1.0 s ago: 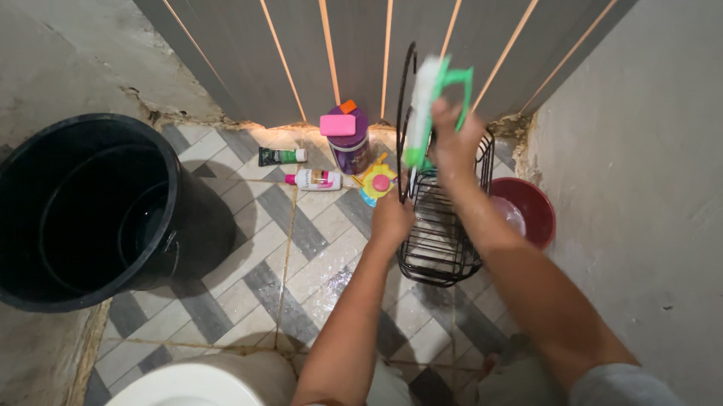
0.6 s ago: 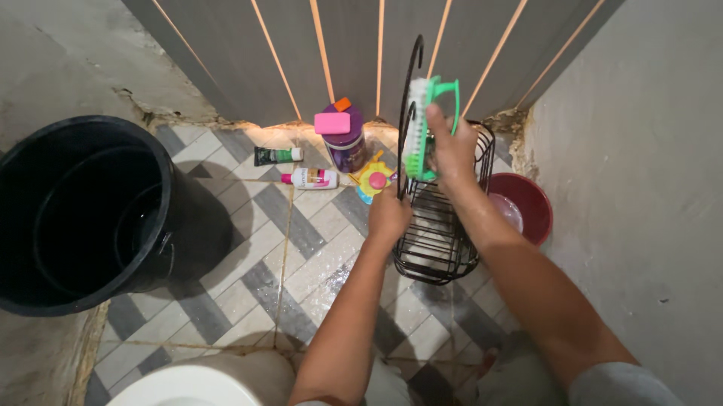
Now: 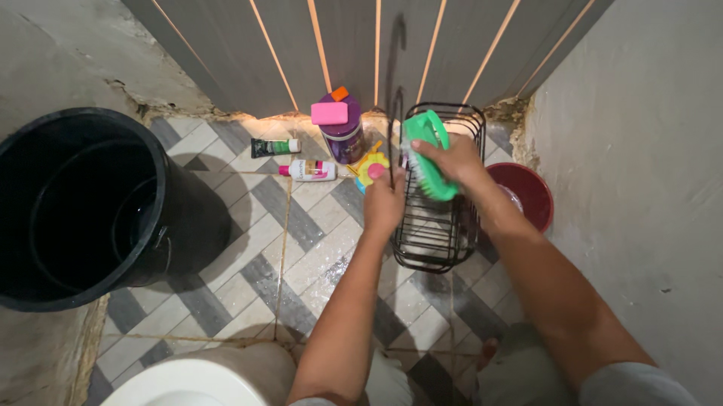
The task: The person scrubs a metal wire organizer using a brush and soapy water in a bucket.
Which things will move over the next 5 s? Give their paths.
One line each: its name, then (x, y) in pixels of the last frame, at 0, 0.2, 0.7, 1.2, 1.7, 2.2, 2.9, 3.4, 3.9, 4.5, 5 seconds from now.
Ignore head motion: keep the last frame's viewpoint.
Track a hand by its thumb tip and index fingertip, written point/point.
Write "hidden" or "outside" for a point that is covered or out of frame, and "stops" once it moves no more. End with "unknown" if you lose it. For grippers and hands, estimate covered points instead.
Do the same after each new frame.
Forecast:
black wire organizer: (435, 194) (427, 193) (430, 193) (428, 192) (424, 182) (440, 187) (442, 191) (434, 196) (444, 197) (457, 182) (461, 167)
green scrub brush: (429, 155) (425, 157) (423, 152) (416, 159) (443, 119) (439, 126) (439, 141) (438, 154) (464, 140) (541, 103) (559, 94)
left hand: (401, 172)/(398, 178) (393, 168)/(390, 165) (392, 171)/(391, 182) (389, 168)/(389, 177) (390, 168)/(390, 180) (414, 174)/(406, 165) (416, 175)/(413, 177) (411, 181)/(403, 185) (437, 194)/(412, 186) (393, 226)/(390, 231) (389, 204)/(382, 212)
right hand: (417, 143)/(430, 153) (408, 149)/(423, 151) (410, 144)/(433, 143) (405, 149)/(420, 153) (431, 120)/(446, 109) (435, 124)/(434, 124) (433, 132)/(425, 149) (448, 129)/(439, 139) (444, 147)/(447, 129) (554, 82)/(548, 96) (615, 70)/(584, 82)

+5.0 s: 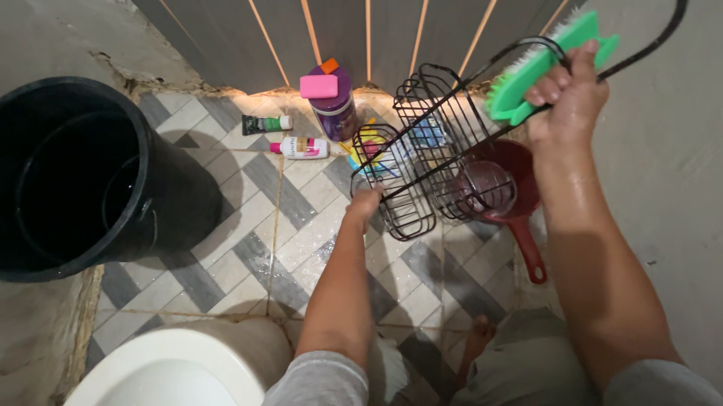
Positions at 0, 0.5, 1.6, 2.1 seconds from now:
black wire organizer: (452, 147) (428, 150) (379, 141) (375, 151)
green scrub brush: (547, 70) (520, 112) (498, 189) (480, 189)
left hand: (381, 187)/(375, 196) (346, 184)/(319, 189) (311, 147)/(278, 147) (307, 150)/(281, 158)
right hand: (601, 44)/(571, 57) (571, 97)/(557, 105) (536, 152)/(506, 162) (493, 158)/(487, 168)

